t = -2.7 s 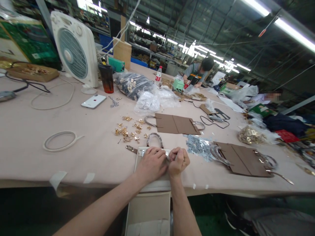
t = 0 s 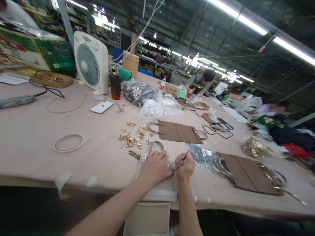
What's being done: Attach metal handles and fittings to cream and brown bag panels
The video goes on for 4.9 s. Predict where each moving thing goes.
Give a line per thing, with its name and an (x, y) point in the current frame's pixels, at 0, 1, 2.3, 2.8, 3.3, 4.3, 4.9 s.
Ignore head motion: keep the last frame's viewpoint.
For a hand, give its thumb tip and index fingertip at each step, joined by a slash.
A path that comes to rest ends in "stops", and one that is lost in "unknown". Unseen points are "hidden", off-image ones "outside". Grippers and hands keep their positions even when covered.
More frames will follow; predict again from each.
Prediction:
hand tool with pale wrapped handle: (177, 165) (177, 170) (160, 162) (161, 162) (160, 163) (158, 158) (159, 153)
left hand: (173, 171)/(169, 157) (156, 163)/(162, 160) (155, 164)/(157, 162) (154, 165)/(157, 161) (153, 164)/(156, 161) (151, 163)/(155, 160) (155, 163)/(156, 160)
right hand: (188, 152)/(183, 160) (189, 160)/(183, 165) (175, 157)/(169, 163) (172, 156)/(167, 161) (175, 158)/(169, 164) (168, 145)/(163, 153) (166, 136)/(164, 144)

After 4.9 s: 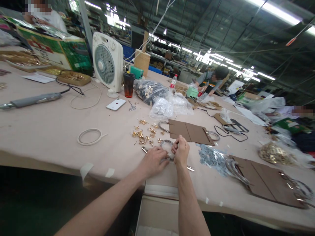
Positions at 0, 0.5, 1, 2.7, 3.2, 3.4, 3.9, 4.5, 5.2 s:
hand tool with pale wrapped handle: (173, 153) (176, 157) (175, 153) (168, 155) (168, 154) (168, 153) (173, 156) (165, 157) (174, 162)
left hand: (169, 162)/(169, 160) (170, 165)/(171, 158) (171, 167)/(170, 160) (169, 167)/(170, 160) (171, 170)/(169, 159) (171, 169)/(169, 158) (171, 169)/(169, 159) (170, 168)/(168, 160) (171, 170)/(170, 157)
right hand: (181, 136)/(178, 144) (187, 144)/(182, 151) (183, 144)/(180, 152) (172, 144)/(170, 154) (177, 136)/(175, 144) (174, 135)/(173, 143) (181, 143)/(178, 152) (175, 144)/(173, 154) (189, 152)/(184, 160)

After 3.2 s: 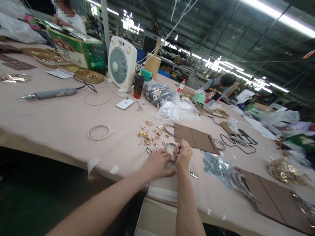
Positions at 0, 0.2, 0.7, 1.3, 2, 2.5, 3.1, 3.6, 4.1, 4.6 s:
hand tool with pale wrapped handle: (174, 157) (174, 156) (178, 160) (171, 160) (179, 166) (185, 170) (183, 171) (167, 166) (163, 164) (159, 159)
left hand: (175, 173)/(173, 162) (176, 173)/(173, 162) (176, 172)/(174, 162) (174, 172)/(173, 163) (175, 174)/(175, 160) (162, 159)/(165, 150) (161, 163)/(165, 155) (161, 163)/(164, 156) (161, 161)/(164, 155) (158, 166)/(163, 162)
right hand: (184, 140)/(182, 148) (181, 139)/(179, 147) (188, 148)/(184, 156) (182, 148)/(179, 158) (195, 158)/(190, 165) (203, 163)/(194, 167) (201, 164)/(193, 168) (184, 162)/(175, 167) (174, 161)/(165, 166) (169, 146)/(164, 153)

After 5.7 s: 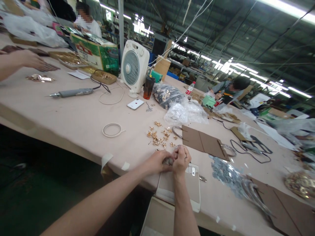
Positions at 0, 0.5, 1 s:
right hand: (182, 147)/(177, 154) (185, 151)/(180, 160) (180, 150)/(176, 160)

